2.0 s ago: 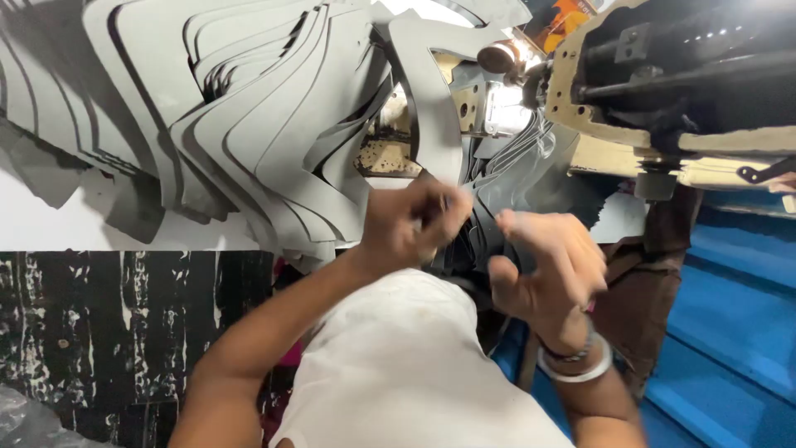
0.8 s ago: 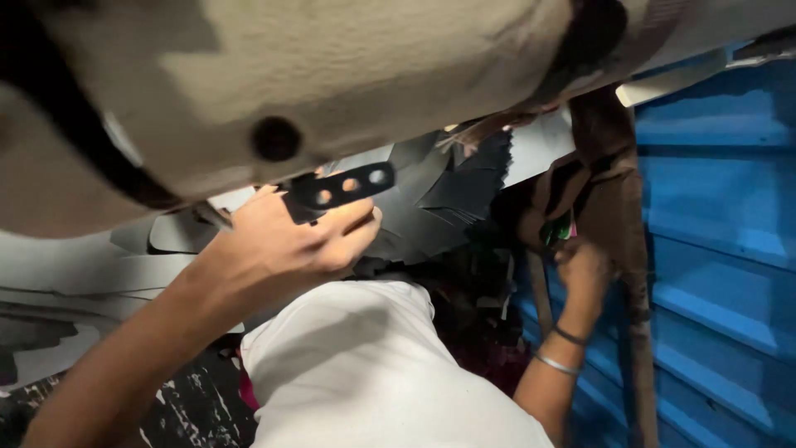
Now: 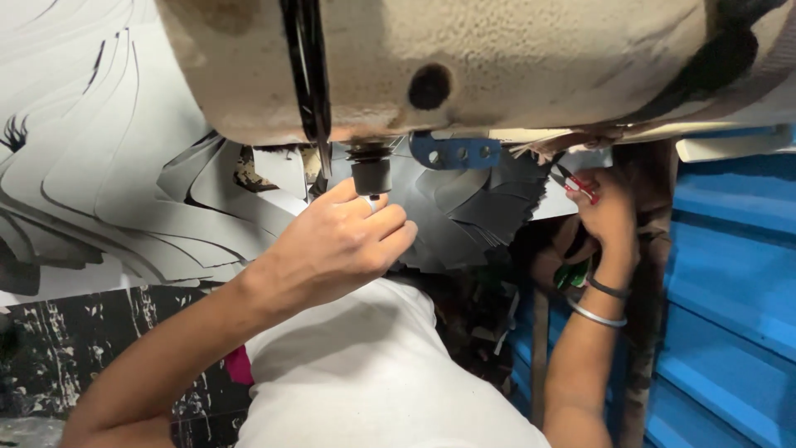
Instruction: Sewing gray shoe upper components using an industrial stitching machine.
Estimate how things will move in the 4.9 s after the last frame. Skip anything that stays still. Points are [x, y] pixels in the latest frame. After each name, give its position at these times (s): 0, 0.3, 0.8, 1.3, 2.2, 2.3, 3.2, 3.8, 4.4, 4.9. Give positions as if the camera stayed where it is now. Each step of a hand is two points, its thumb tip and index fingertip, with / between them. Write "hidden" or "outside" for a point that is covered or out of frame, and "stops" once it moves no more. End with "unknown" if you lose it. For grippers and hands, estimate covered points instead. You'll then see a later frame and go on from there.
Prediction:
red thread snips: [576, 184] [545, 208] [475, 263] [363, 350] [337, 303] [335, 298] hidden hidden [264, 235] [264, 235]
left hand: [390, 232]/[382, 241] [387, 251]/[384, 255] [356, 281]/[349, 274] [334, 339]/[325, 334] [146, 414]/[178, 410] [142, 415]/[165, 411] [195, 144]/[174, 136] [187, 142]/[168, 133] [191, 144]/[174, 136] [182, 141]/[153, 126]
right hand: [567, 192]/[579, 178] [613, 214]/[625, 217] [374, 309]/[346, 296] [420, 310]/[381, 324] [427, 307]/[406, 296] [309, 308]/[298, 267] [239, 237]/[215, 208] [248, 248]/[226, 220] [211, 253]/[192, 235] [240, 138]/[234, 127]

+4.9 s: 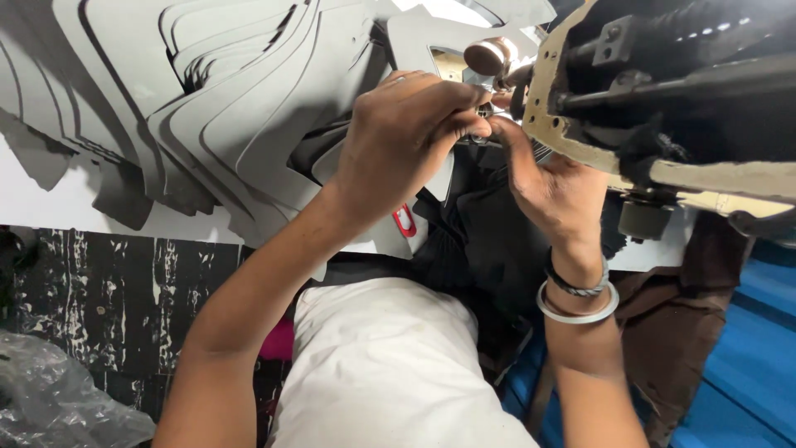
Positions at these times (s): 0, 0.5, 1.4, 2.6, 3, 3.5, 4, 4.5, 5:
light gray shoe upper piece: [410, 47] [410, 47] [410, 47] [410, 47] [410, 47] [421, 71] [432, 94] [458, 111] [460, 130]
left hand: [490, 118]/[477, 96] [477, 119]/[464, 110] [476, 119]/[462, 110] [473, 118]/[464, 114] [513, 43]/[494, 34] [528, 66]/[502, 66] [428, 125]/[411, 72] [468, 128]/[474, 67] [466, 157]/[469, 107]
right hand: [498, 124]/[504, 111] [498, 128]/[511, 105] [497, 133]/[514, 110] [675, 143]/[644, 109] [635, 173]/[623, 166] [568, 193]/[582, 188] [531, 184]/[561, 171] [515, 154]/[531, 142] [526, 156]/[518, 133]

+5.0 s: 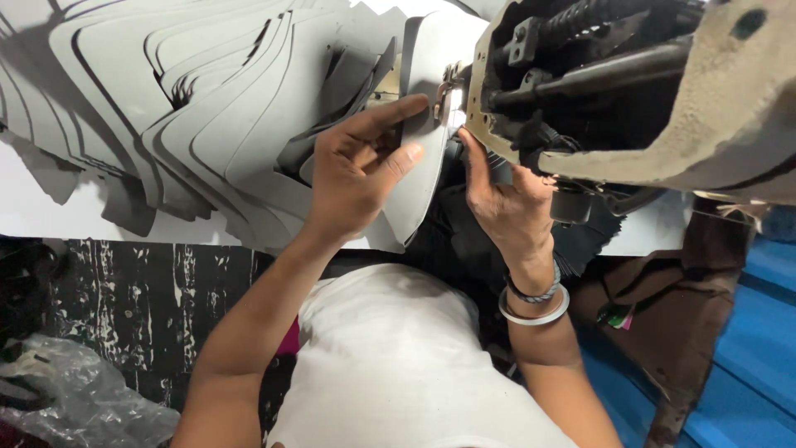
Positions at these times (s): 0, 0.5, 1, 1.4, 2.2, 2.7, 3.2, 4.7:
light gray shoe upper piece: [425, 124] [431, 109] [434, 79] [433, 43] stops
light gray shoe upper piece: hidden hidden hidden hidden [273, 115] [276, 89] [426, 156] [409, 217]
dark gray lining piece: hidden hidden hidden hidden [503, 208] [490, 205] [390, 244] [396, 168]
left hand: [418, 149]/[417, 101] [414, 190]/[420, 140] [412, 152]/[426, 104] [425, 137]/[432, 84] [325, 161]/[271, 134] [245, 136]/[240, 145] [403, 213]/[412, 202] [435, 169]/[440, 137]
right hand: [486, 145]/[473, 123] [475, 148]/[471, 131] [425, 198]/[427, 194] [435, 163]/[428, 171] [504, 221]/[544, 203] [527, 205]/[535, 188] [453, 233]/[445, 217] [395, 304]/[400, 296]

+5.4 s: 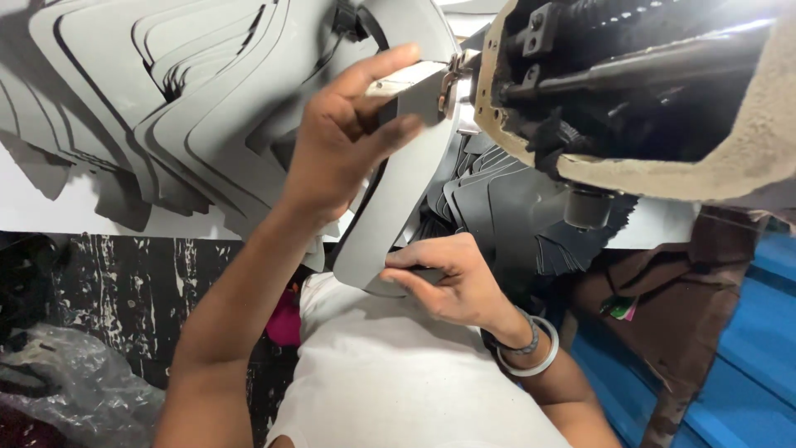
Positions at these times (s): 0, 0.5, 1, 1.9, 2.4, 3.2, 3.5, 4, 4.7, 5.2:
light gray shoe upper piece: [392, 205] [395, 200] [394, 189] [425, 118] [435, 110] [434, 65] [435, 32] [427, 41] stops
dark gray lining piece: [367, 193] [388, 124] [362, 198] [404, 66] [414, 157] [410, 51] [408, 22] [399, 29] hidden hidden
light gray shoe upper piece: hidden hidden hidden hidden hidden hidden hidden hidden [217, 65] [417, 160]
dark gray lining piece: hidden hidden hidden hidden hidden hidden hidden [508, 185] [535, 205] [470, 173]
left hand: [417, 129]/[413, 65] [403, 159]/[390, 100] [409, 138]/[422, 98] [414, 163]/[411, 154] [422, 95]/[400, 36] [408, 157]/[418, 124] [430, 117]/[430, 75] [392, 91]/[376, 72] [174, 121]/[185, 135] [391, 211]/[403, 195]
right hand: [387, 275]/[388, 264] [387, 272]/[389, 259] [393, 258]/[397, 243] [494, 138]/[464, 133] [455, 171]/[462, 147] [429, 184]/[429, 184] [449, 149]/[439, 153] [489, 180]/[520, 187] [558, 211]/[579, 184] [449, 238]/[440, 218]

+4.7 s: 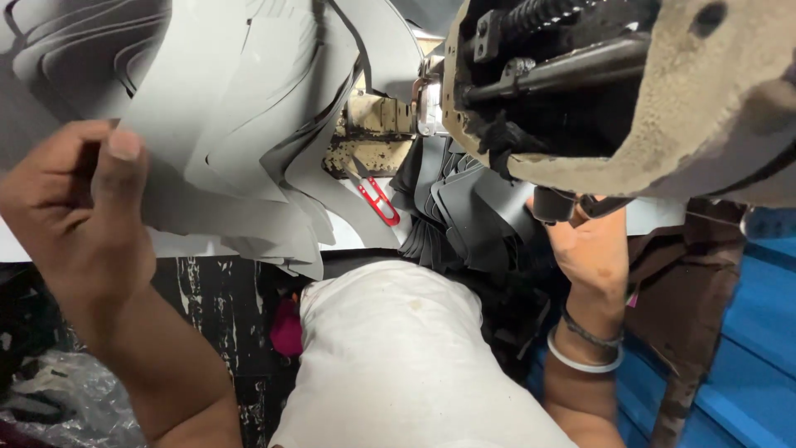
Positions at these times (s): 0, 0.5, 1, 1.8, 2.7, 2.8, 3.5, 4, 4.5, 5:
light gray shoe upper piece: [174, 87] [381, 163] [381, 169] [389, 246] [375, 199] [378, 191] [398, 125] [397, 125] [394, 93] [385, 48]
dark gray lining piece: [507, 199] [429, 175] [402, 231] [344, 280] [342, 207] [348, 204] [366, 106] [378, 159] [361, 82] [350, 48]
left hand: [135, 142]/[150, 155] [359, 214]/[372, 198] [377, 240]/[376, 225] [399, 190]/[394, 156] [393, 107]/[395, 76] [390, 104]/[385, 60] [397, 174]/[393, 164] [382, 94]/[362, 46] [367, 167]/[370, 146] [385, 136]/[384, 90]
right hand: [530, 204]/[548, 175] [420, 237]/[409, 218] [404, 267]/[402, 255] [387, 320]/[389, 311] [385, 273]/[378, 258] [397, 261]/[390, 249] [504, 135]/[461, 136] [444, 163]/[457, 123] [397, 201]/[401, 191] [404, 156]/[398, 159]

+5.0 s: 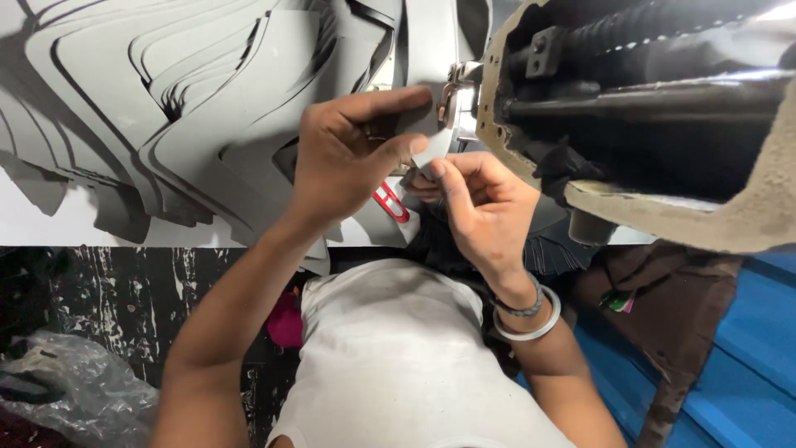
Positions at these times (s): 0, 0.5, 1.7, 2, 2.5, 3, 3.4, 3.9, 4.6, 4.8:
light gray shoe upper piece: hidden hidden [325, 168] [439, 159] [419, 168] [412, 217] [420, 248] [392, 223] [414, 192] [426, 170]
dark gray lining piece: hidden [489, 208] [499, 218] [475, 179] [452, 180] [447, 180] [380, 292] [334, 260] [392, 179] [403, 93]
left hand: [423, 147]/[426, 100] [414, 91]/[389, 41] [280, 177]/[280, 175] [412, 210]/[415, 191] [404, 233]/[405, 218] [403, 215]/[399, 189] [430, 202]/[426, 168] [427, 154]/[434, 120] [428, 105]/[428, 55] [419, 150]/[424, 119]
right hand: [439, 168]/[432, 171] [507, 175]/[505, 179] [532, 199]/[535, 192] [488, 219]/[472, 204] [452, 249]/[447, 237] [430, 287]/[432, 274] [419, 318]/[428, 310] [374, 305]/[377, 290] [430, 263]/[422, 249] [451, 240]/[446, 229]

